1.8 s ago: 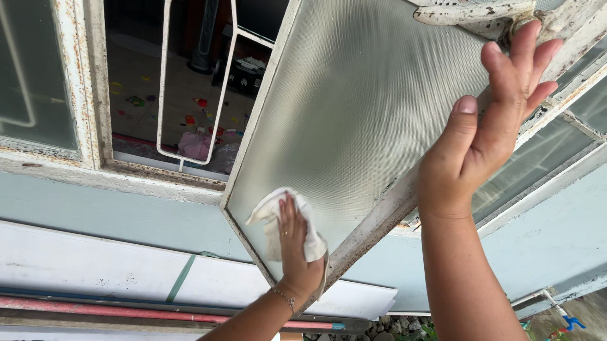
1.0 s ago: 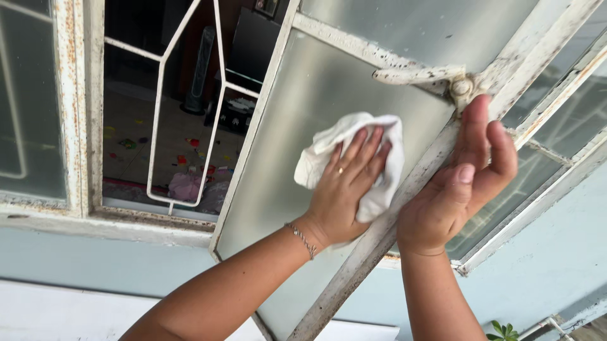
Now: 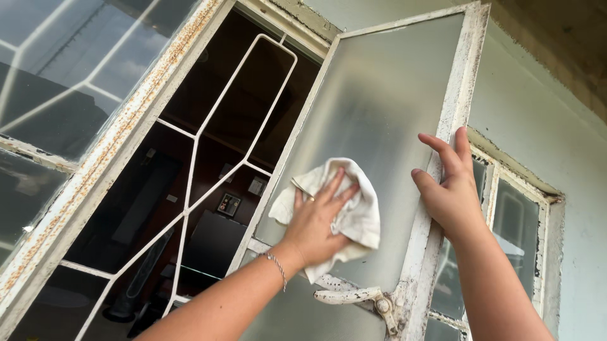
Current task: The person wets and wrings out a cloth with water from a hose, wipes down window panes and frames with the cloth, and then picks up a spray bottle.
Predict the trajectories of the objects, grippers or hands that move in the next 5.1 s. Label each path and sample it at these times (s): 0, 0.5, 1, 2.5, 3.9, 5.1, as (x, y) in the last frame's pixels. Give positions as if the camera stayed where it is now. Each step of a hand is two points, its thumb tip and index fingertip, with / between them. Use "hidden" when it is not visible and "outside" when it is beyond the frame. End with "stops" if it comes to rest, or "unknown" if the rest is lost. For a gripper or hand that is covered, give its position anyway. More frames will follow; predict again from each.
white cloth: (332, 213) (369, 167) (440, 42) (328, 236) (368, 211) (454, 191)
white-framed glass window sash: (365, 199) (390, 171) (392, 163) (370, 198) hidden (360, 266)
left hand: (357, 233)/(355, 180) (373, 187)/(392, 147) (449, 51)/(457, 25) (351, 267)/(356, 217) (372, 228)/(374, 198) (426, 193)/(483, 126)
right hand: (412, 173)/(420, 138) (424, 132)/(440, 93) (437, 118)/(473, 71) (476, 173)/(497, 144) unknown

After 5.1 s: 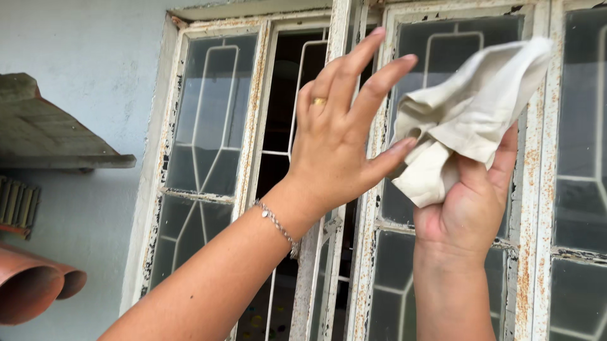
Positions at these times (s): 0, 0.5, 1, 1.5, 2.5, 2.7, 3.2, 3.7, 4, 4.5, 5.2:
white cloth: (465, 118) (335, 127) (289, 138) outside (342, 55) (337, 121) (318, 98) (267, 191) (315, 210) (258, 272) outside
white-framed glass window sash: (327, 223) (324, 130) (303, 117) (296, 115) (300, 140) (297, 164) (296, 184) (290, 210) (290, 222) (292, 230) (279, 319)
left hand: (396, 143)/(392, 67) (322, 118)/(311, 76) (269, 122)/(263, 92) (263, 125)/(255, 98) (257, 126)/(247, 97) (256, 125)/(246, 96) (255, 126)/(246, 97) (254, 126)/(247, 98) (256, 126)/(249, 98) (230, 218)/(219, 192) (223, 267)/(238, 250)
right hand: (467, 134)/(500, 106) (320, 146)/(316, 123) (282, 152)/(288, 125) outside (333, 49)/(343, 43) (326, 118)/(340, 111) (310, 108)/(325, 94) (260, 209)/(268, 189) (318, 206)/(317, 206) (256, 278)/(268, 254) outside

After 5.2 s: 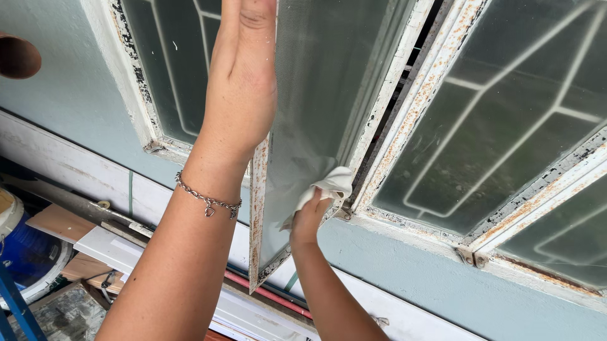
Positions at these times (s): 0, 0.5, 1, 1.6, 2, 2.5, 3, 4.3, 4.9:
white cloth: (324, 189) (358, 159) (394, 211) (465, 313) outside (310, 178) (221, 88) outside outside
white-framed glass window sash: (318, 109) (325, 124) (381, 62) (418, 144) (487, 80) (487, 80) (487, 80) hidden hidden
left hand: outside (298, 24)/(314, 49) (532, 141)/(509, 69) outside (577, 317)/(477, 176) (291, 183)/(276, 147) (195, 75)/(192, 61) outside outside
right hand: (322, 181)/(323, 175) (352, 159)/(353, 151) (387, 131)/(373, 105) (513, 259)/(474, 234) outside (319, 185)/(300, 160) (226, 88)/(232, 64) outside outside

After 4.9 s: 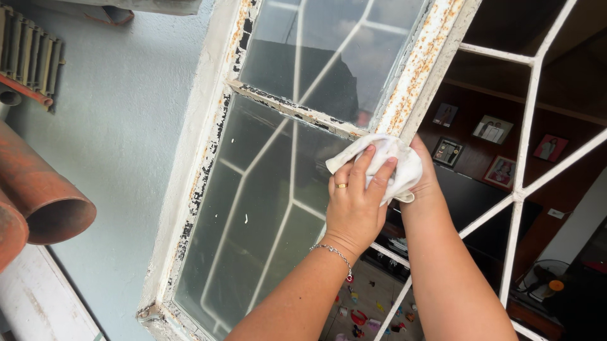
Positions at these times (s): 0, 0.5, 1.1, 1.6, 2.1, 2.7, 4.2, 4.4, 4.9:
white cloth: (381, 167) (378, 167) (381, 164) (375, 165) (376, 171) (246, 242) (212, 211) (248, 135) (186, 282)
white-framed glass window sash: (294, 128) (294, 128) (294, 128) (294, 128) (294, 128) (263, 219) (221, 211) (196, 206) (174, 214)
left hand: (382, 194)/(393, 160) (383, 191)/(389, 159) (385, 190)/(391, 157) (378, 193)/(376, 150) (374, 193)/(373, 153) (237, 233)/(217, 204) (248, 149)/(234, 136) (244, 122)/(225, 121) (242, 198)/(211, 172)
right hand: (400, 120)/(375, 117) (370, 142)/(358, 140) (358, 150)/(354, 144) (365, 143)/(355, 138) (393, 189)/(381, 177) (324, 267)/(337, 242) (277, 200)/(325, 175) (235, 205)/(293, 174) (231, 202)/(289, 173)

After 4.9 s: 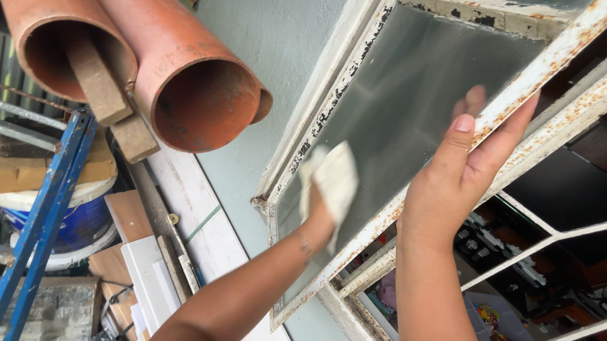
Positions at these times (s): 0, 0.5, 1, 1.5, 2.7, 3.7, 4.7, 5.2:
white cloth: (330, 185) (311, 224) (247, 157) (380, 261) hidden (316, 199) (394, 145) outside
white-framed glass window sash: (398, 118) (405, 131) (365, 112) (416, 40) (355, 106) (341, 130) (368, 79) outside
left hand: (404, 121)/(369, 89) (326, 213)/(324, 205) (302, 152)/(286, 134) (396, 246)/(363, 209) (333, 151)/(329, 100) (335, 155)/(334, 105) (337, 160)/(340, 114) (337, 155)/(338, 110)
right hand: (467, 117)/(527, 100) (483, 128)/(529, 108) (380, 136)/(455, 84) (419, 250)/(410, 213) (271, 206)/(272, 193) (297, 180)/(298, 161) (437, 138)/(411, 113) outside

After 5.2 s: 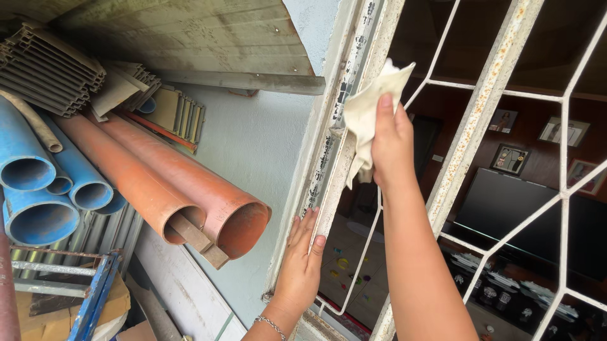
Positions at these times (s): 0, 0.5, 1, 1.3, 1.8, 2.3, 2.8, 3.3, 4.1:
white cloth: (370, 114) (376, 119) (380, 116) (431, 87) outside (379, 113) (452, 108) (544, 103) (484, 85)
white-framed glass window sash: (340, 142) (352, 134) (394, 131) (393, 63) (403, 9) (405, 24) (412, 42) (413, 106) (399, 107)
left hand: (321, 235)/(316, 211) (301, 270)/(275, 237) (434, 188)/(384, 151) outside (404, 3)/outside (416, 4)/outside (445, 18)/outside (493, 71)/(496, 32) (483, 95)/(481, 81)
right hand: (391, 94)/(372, 87) (390, 96)/(372, 98) (397, 104)/(376, 102) (453, 63)/(425, 59) outside (373, 79)/(368, 72) (407, 62)/(397, 62) (558, 94)/(558, 81) (494, 77)/(495, 57)

